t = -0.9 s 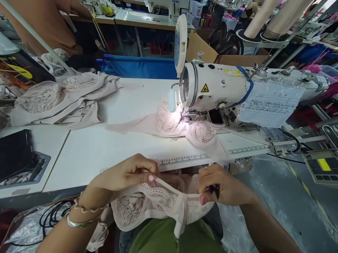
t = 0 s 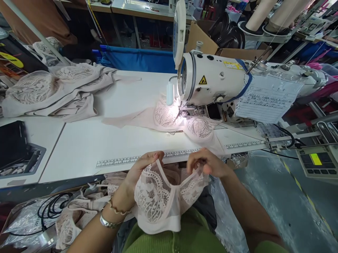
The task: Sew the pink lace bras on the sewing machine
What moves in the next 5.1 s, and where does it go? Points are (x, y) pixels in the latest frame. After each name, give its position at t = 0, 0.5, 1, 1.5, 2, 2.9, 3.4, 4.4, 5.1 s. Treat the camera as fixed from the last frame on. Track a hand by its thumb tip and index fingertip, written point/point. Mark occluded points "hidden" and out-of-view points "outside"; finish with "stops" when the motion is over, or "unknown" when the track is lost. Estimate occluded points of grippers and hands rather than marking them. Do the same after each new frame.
pink lace bra: (170, 199) (186, 183) (171, 187) (165, 184) (170, 182) (181, 187) (187, 185) (187, 184) (178, 183)
black thread snips: (209, 167) (211, 180) (202, 180) (227, 168) (219, 162) (211, 169) (216, 166) (202, 160) (206, 174)
left hand: (161, 156)/(154, 164) (181, 184)/(188, 173) (169, 167)/(168, 171) (151, 162)/(152, 163) (151, 159)/(153, 163) (188, 167)/(185, 177) (190, 167)/(185, 177) (199, 163)/(197, 169) (191, 156)/(192, 160)
right hand: (204, 176)/(193, 177) (194, 175)/(198, 184) (191, 177)/(192, 182) (209, 165)/(210, 170) (205, 157)/(205, 158) (195, 171)/(201, 164) (200, 166)/(210, 166) (201, 162)/(197, 159) (196, 177)/(199, 179)

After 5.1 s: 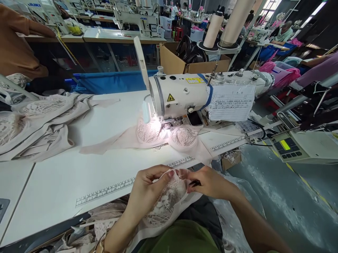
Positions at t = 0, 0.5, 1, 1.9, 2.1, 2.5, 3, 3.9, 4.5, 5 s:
pink lace bra: (166, 202) (192, 214) (147, 212) (154, 188) stops
pink lace bra: (166, 136) (166, 136) (166, 136) (162, 133) (161, 133) (160, 132) (159, 131) (158, 129) stops
black thread snips: (194, 183) (257, 211) (180, 187) (176, 143) (176, 133) (174, 136) (173, 136) (173, 138) (172, 139) (177, 139)
left hand: (174, 170)/(177, 174) (180, 218)/(192, 195) (129, 214)/(138, 214) (155, 141)/(162, 142) (152, 139)/(162, 135) (149, 134)/(161, 133) (150, 132)/(160, 131) (157, 139)/(163, 132) (160, 138)/(166, 135) (164, 142)/(168, 140)
right hand: (184, 190)/(189, 190) outside/(229, 220) (182, 187)/(180, 186) (177, 128)/(174, 128) (178, 131)/(169, 130) (177, 133)/(166, 133) (175, 134)/(171, 133) (175, 135)/(165, 133) (174, 136)/(166, 134) (177, 134)/(172, 139)

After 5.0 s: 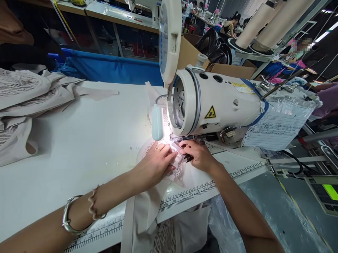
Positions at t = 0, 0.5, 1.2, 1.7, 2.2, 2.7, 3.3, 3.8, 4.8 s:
pink lace bra: (165, 144) (163, 145) (161, 142) (160, 139) (155, 137) (149, 135) (147, 132) (142, 124) (138, 119)
pink lace bra: (18, 86) (18, 86) (18, 86) (18, 86) (18, 86) (18, 86) (18, 86) (18, 86) outside
black thread snips: (188, 157) (188, 160) (187, 161) (187, 161) (187, 161) (189, 162) (187, 159) (187, 157) (188, 179)
left hand: (173, 163)/(177, 158) (170, 152)/(170, 156) (161, 149)/(168, 153) (165, 149)/(167, 152) (160, 149)/(162, 159) (164, 157)/(173, 160) (159, 151)/(172, 151) (159, 143)/(168, 145) outside
right hand: (188, 151)/(181, 156) (186, 150)/(177, 156) (179, 152)/(174, 153) (180, 151)/(173, 154) (183, 150)/(176, 155) (179, 155)/(176, 157) (186, 150)/(176, 154) (191, 150)/(179, 153) (195, 176)/(181, 174)

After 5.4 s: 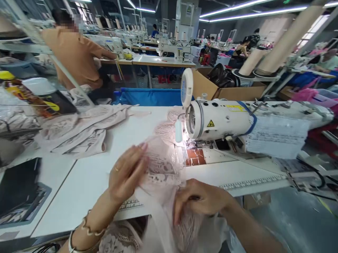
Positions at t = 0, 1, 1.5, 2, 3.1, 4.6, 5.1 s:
pink lace bra: (165, 188) (189, 183) (188, 189) (187, 184) (183, 185) (195, 169) (196, 170)
black thread snips: hidden (191, 176) (185, 186) (184, 176) (186, 184) (192, 161) (191, 162)
left hand: (139, 164)/(148, 154) (180, 187)/(172, 202) (184, 195)/(170, 208) (173, 187)/(181, 194) (156, 156)/(160, 155) (191, 167)/(191, 154) (189, 165)/(190, 155)
right hand: (182, 205)/(180, 231) (180, 174)/(185, 185) (178, 191)/(182, 197) (176, 177)/(182, 184) (186, 186)/(190, 189) (195, 156)/(190, 154) (196, 159)/(189, 151)

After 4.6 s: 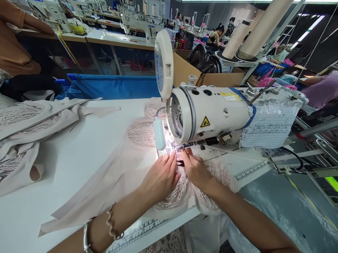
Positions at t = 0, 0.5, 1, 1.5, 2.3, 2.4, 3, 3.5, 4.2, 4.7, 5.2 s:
pink lace bra: (187, 186) (189, 187) (189, 187) (190, 186) (187, 183) (187, 182) (183, 185) (181, 178) (180, 175) (180, 171) (182, 171)
black thread snips: (180, 163) (179, 165) (179, 164) (179, 162) (178, 159) (178, 159) (195, 180) (187, 165) (186, 163) (186, 161) (194, 170)
left hand: (180, 172)/(177, 156) (178, 171)/(176, 157) (177, 169)/(176, 154) (177, 168)/(175, 153) (165, 164)/(175, 166) (163, 162)/(174, 164) (178, 179)/(178, 167) (177, 175)/(176, 172) (178, 177)/(176, 161) (176, 174)/(176, 160) (177, 174)/(177, 160)
right hand: (183, 158)/(177, 155) (184, 160)/(175, 152) (185, 160)/(174, 151) (185, 159)/(176, 153) (184, 155)/(176, 156) (182, 154)/(177, 157) (188, 172)/(195, 180) (191, 164)/(177, 152) (192, 159)/(178, 155) (188, 156)/(177, 156) (196, 160)/(183, 162)

